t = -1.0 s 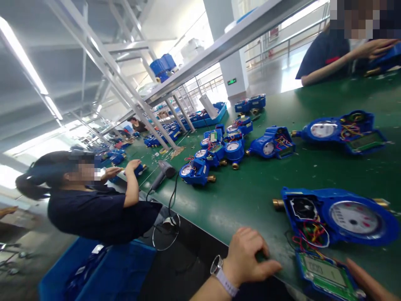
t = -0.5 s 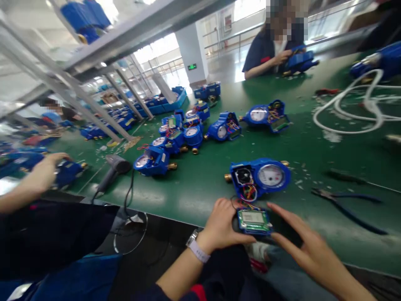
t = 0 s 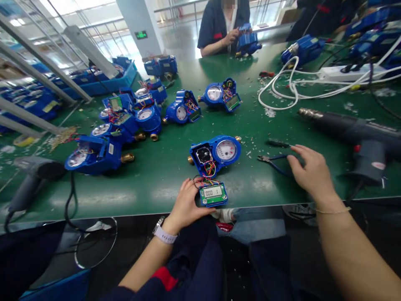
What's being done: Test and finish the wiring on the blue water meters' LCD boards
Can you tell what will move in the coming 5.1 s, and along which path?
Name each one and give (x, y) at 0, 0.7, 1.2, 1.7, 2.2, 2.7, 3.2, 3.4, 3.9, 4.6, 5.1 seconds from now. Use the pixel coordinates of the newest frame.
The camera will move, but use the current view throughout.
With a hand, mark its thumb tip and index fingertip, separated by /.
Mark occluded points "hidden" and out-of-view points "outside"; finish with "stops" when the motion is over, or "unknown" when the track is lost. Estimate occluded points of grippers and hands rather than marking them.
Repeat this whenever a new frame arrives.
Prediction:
LCD board in blue holder: (213, 194) (213, 193) (211, 196) (213, 196) (216, 193) (222, 193) (221, 194) (227, 194) (238, 191) (225, 200) (225, 200)
green-handled screwdriver: (288, 145) (299, 143) (261, 180) (247, 205) (244, 197) (252, 181) (239, 184) (242, 183) (257, 185) (261, 215) (258, 217)
left hand: (214, 209)/(208, 185) (214, 210)/(206, 181) (213, 208)/(205, 185) (214, 208)/(206, 185) (214, 212)/(209, 184) (221, 203)/(210, 196) (220, 190)/(213, 184) (229, 193)/(224, 184) (238, 217)/(240, 181) (222, 223)/(234, 189) (222, 227)/(232, 189)
right hand: (287, 155)/(288, 147) (304, 140)/(295, 134) (268, 196)/(266, 181) (254, 217)/(245, 212) (250, 207)/(242, 199) (249, 193)/(251, 186) (228, 199)/(234, 192) (227, 201)/(236, 195) (237, 206)/(248, 196) (268, 233)/(259, 223) (267, 241)/(255, 228)

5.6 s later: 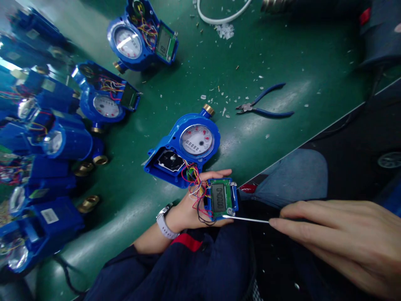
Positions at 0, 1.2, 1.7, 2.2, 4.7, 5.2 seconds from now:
green-handled screwdriver: (273, 222) (265, 216) (269, 218) hidden (264, 222) (262, 223)
right hand: (306, 231)/(270, 226) (299, 221)/(259, 219) (319, 217)/(263, 221) unknown

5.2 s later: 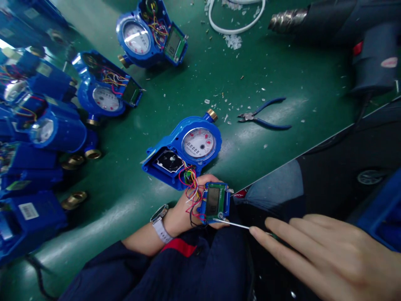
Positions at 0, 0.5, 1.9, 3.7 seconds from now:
green-handled screwdriver: (258, 231) (257, 228) (248, 225) (242, 222)
right hand: (298, 247)/(258, 234) (288, 244)/(250, 230) (268, 233)/(242, 226) (263, 221)/(229, 226)

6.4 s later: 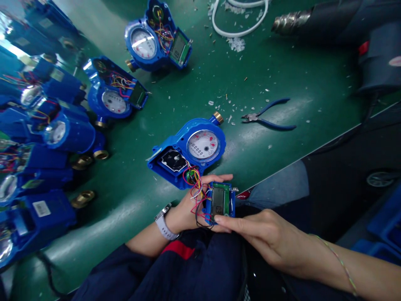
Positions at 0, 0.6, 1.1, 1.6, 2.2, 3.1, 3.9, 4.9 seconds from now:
green-handled screwdriver: hidden hidden hidden hidden hidden hidden (252, 207) (260, 226)
right hand: (238, 231)/(211, 217) (236, 229)/(212, 224) (239, 223)/(214, 210) (262, 229)/(226, 223) (262, 228)/(214, 217) (235, 222)/(208, 209) (280, 224)/(256, 217) (281, 231)/(252, 237)

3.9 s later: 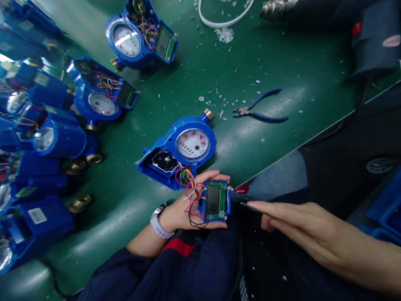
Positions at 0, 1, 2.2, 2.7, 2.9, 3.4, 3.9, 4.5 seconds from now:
green-handled screwdriver: (246, 202) (252, 221) (266, 222) (252, 223) (251, 225) hidden hidden hidden
left hand: (225, 233)/(219, 173) (225, 238)/(221, 181) (225, 239)/(221, 183) (225, 235)/(219, 183) (227, 237)/(223, 183) (228, 233)/(223, 183) (224, 232)/(221, 179) (228, 227)/(214, 176)
right hand: (273, 218)/(249, 212) (273, 224)/(245, 232) (274, 227)/(253, 217) (270, 226)/(239, 228) (287, 235)/(243, 232) (265, 235)/(213, 213) (250, 232)/(210, 215) (234, 227)/(212, 210)

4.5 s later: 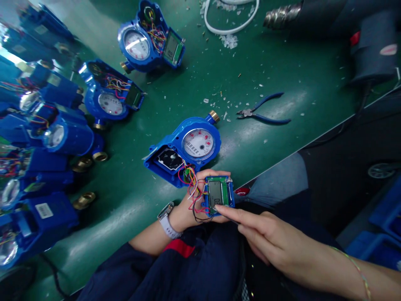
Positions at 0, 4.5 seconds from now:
left hand: (232, 225)/(218, 175) (219, 213)/(224, 185)
right hand: (237, 225)/(215, 208) (287, 242)/(235, 226)

